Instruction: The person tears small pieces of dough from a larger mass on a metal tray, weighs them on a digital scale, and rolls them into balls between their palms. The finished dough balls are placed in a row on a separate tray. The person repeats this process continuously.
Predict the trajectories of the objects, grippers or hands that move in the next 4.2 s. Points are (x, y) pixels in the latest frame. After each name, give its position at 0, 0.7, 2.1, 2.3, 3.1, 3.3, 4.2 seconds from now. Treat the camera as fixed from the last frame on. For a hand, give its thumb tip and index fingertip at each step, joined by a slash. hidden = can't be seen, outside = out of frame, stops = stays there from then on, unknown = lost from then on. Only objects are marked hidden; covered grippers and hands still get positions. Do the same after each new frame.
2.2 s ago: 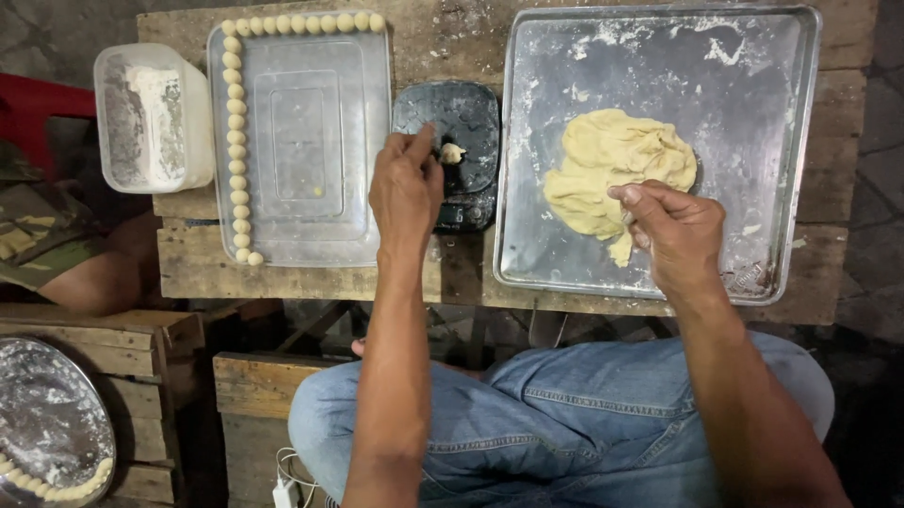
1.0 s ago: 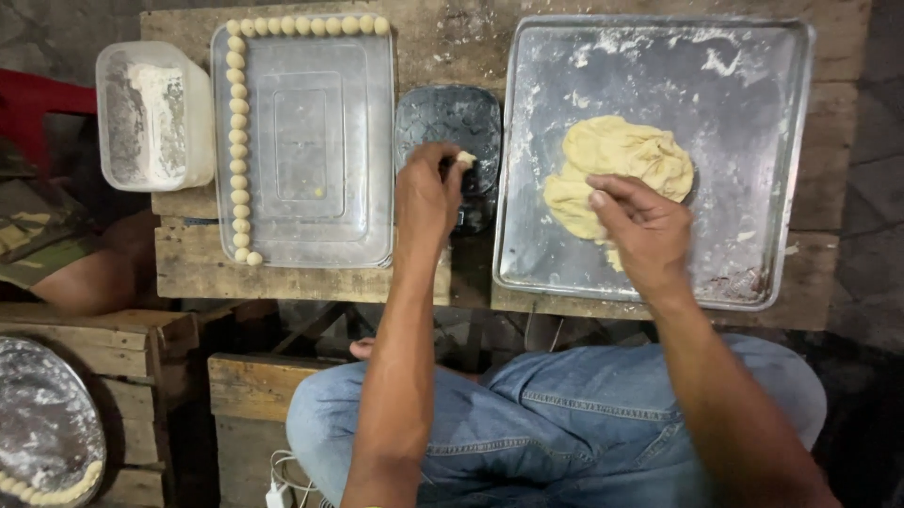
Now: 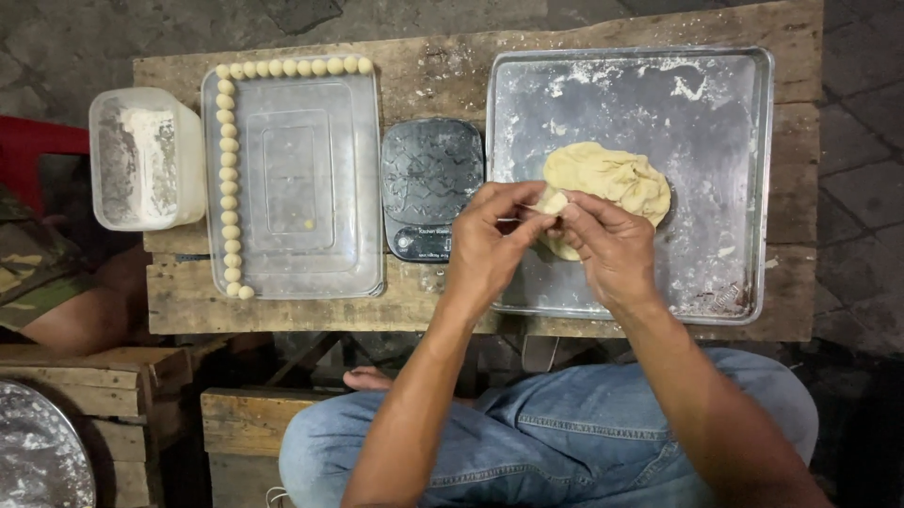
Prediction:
small dough ball: (552, 202) (559, 228) hidden hidden hidden hidden hidden
left hand: (550, 219)/(544, 195) (558, 242)/(554, 217) (554, 205)/(571, 202) (590, 245)/(613, 242) (526, 252)/(585, 200) (570, 277)/(583, 257) (583, 309)/(575, 238)
right hand: (569, 212)/(568, 196) (571, 223)/(564, 225) (550, 244)/(565, 209) (569, 278)/(578, 185) (583, 271)/(594, 185) (565, 280)/(579, 202) (559, 276)/(563, 203)

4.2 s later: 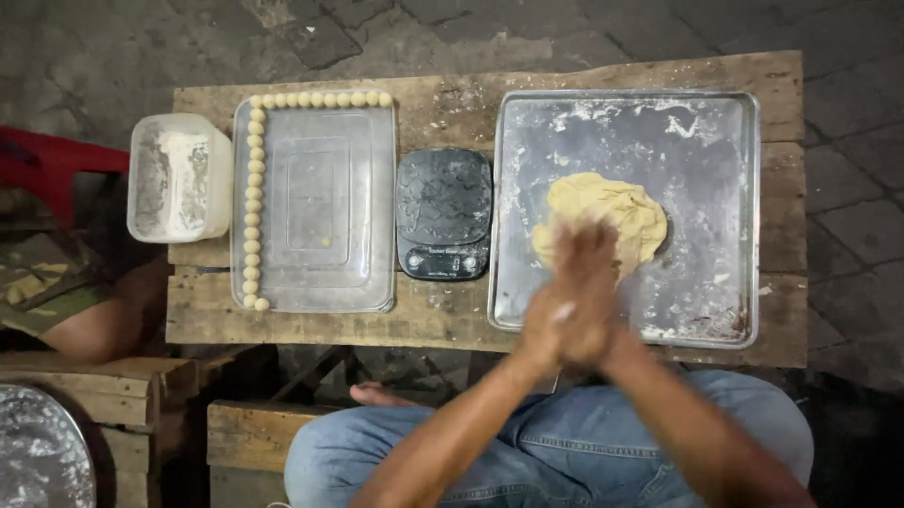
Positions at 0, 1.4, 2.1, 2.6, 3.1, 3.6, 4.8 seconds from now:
small dough ball: hidden (249, 315) (268, 311) stops
left hand: (581, 318)/(575, 253) (261, 315)/(254, 302) (271, 319)/(264, 301) (267, 314)/(271, 303) (314, 312)/(294, 273) (564, 354)/(567, 319) (565, 299)/(564, 283)
right hand: (560, 290)/(564, 223) (725, 287)/(668, 266) (719, 276)/(678, 271) (709, 272)/(674, 272) (667, 289)/(673, 277) (593, 304)/(624, 284) (606, 305)/(598, 287)

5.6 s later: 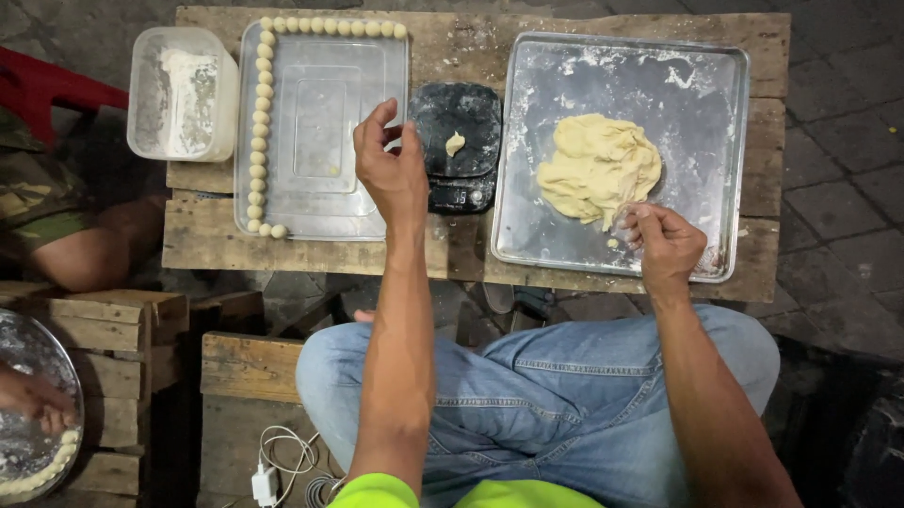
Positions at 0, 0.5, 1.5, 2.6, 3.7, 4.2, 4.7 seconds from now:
left hand: (411, 129)/(394, 106) (419, 130)/(405, 108) (517, 164)/(517, 145) (551, 184)/(554, 178) (373, 130)/(368, 138) (538, 329)/(529, 313) (466, 211)/(457, 180)
right hand: (641, 206)/(633, 206) (636, 206)/(634, 205) (613, 205)/(617, 201) (601, 216)/(598, 205) (625, 204)/(617, 199) (667, 238)/(660, 231) (634, 224)/(629, 216)

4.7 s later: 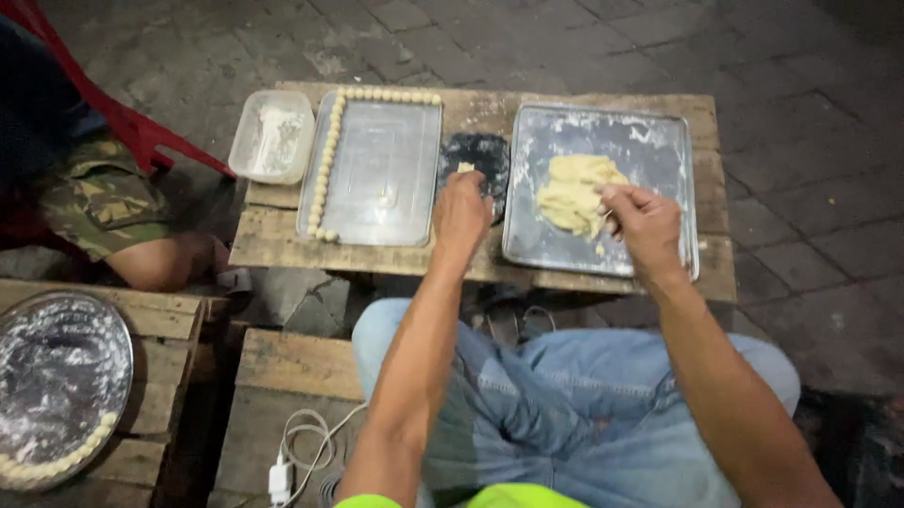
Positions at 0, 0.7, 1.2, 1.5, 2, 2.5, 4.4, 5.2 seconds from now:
small dough ball: (465, 168) (515, 179) (554, 188) (554, 187) (559, 190) (562, 182) hidden (555, 218)
left hand: (488, 203)/(482, 182) (480, 175)/(480, 171) (559, 196)/(553, 182) (553, 183)/(549, 177) (555, 182)/(555, 186) (557, 175)/(554, 173) (568, 212)/(567, 184) (544, 198)/(562, 197)
right hand: (607, 191)/(603, 189) (556, 195)/(554, 185) (561, 192)/(563, 184) (563, 198)/(564, 191) (562, 196)/(564, 185) (562, 193)/(567, 184) (576, 191)/(590, 154) (594, 167)/(594, 132)

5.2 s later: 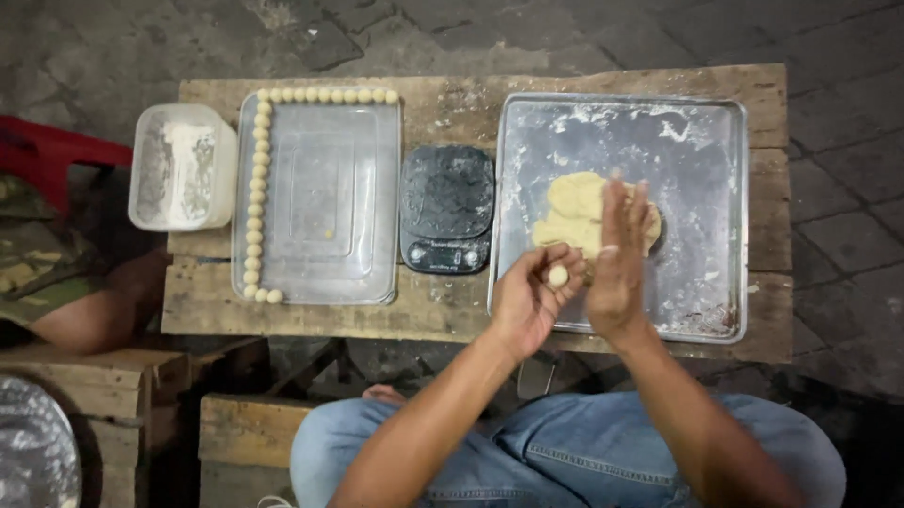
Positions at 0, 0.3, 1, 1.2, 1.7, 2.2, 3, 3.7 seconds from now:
small dough ball: (558, 275) (442, 232) (285, 302) stops
left hand: (543, 252)/(567, 248) (458, 239)/(453, 222) (286, 310)/(285, 297) (290, 312)/(290, 297) (306, 307)/(287, 283) (557, 305)/(545, 287) (559, 311)/(584, 267) (565, 268)/(555, 238)
right hand: (611, 251)/(613, 187) (639, 237)/(625, 186) (615, 236)/(605, 199) (611, 236)/(600, 201) (610, 224)/(614, 199) (635, 273)/(644, 250) (602, 256)/(608, 243) (582, 261)/(590, 221)

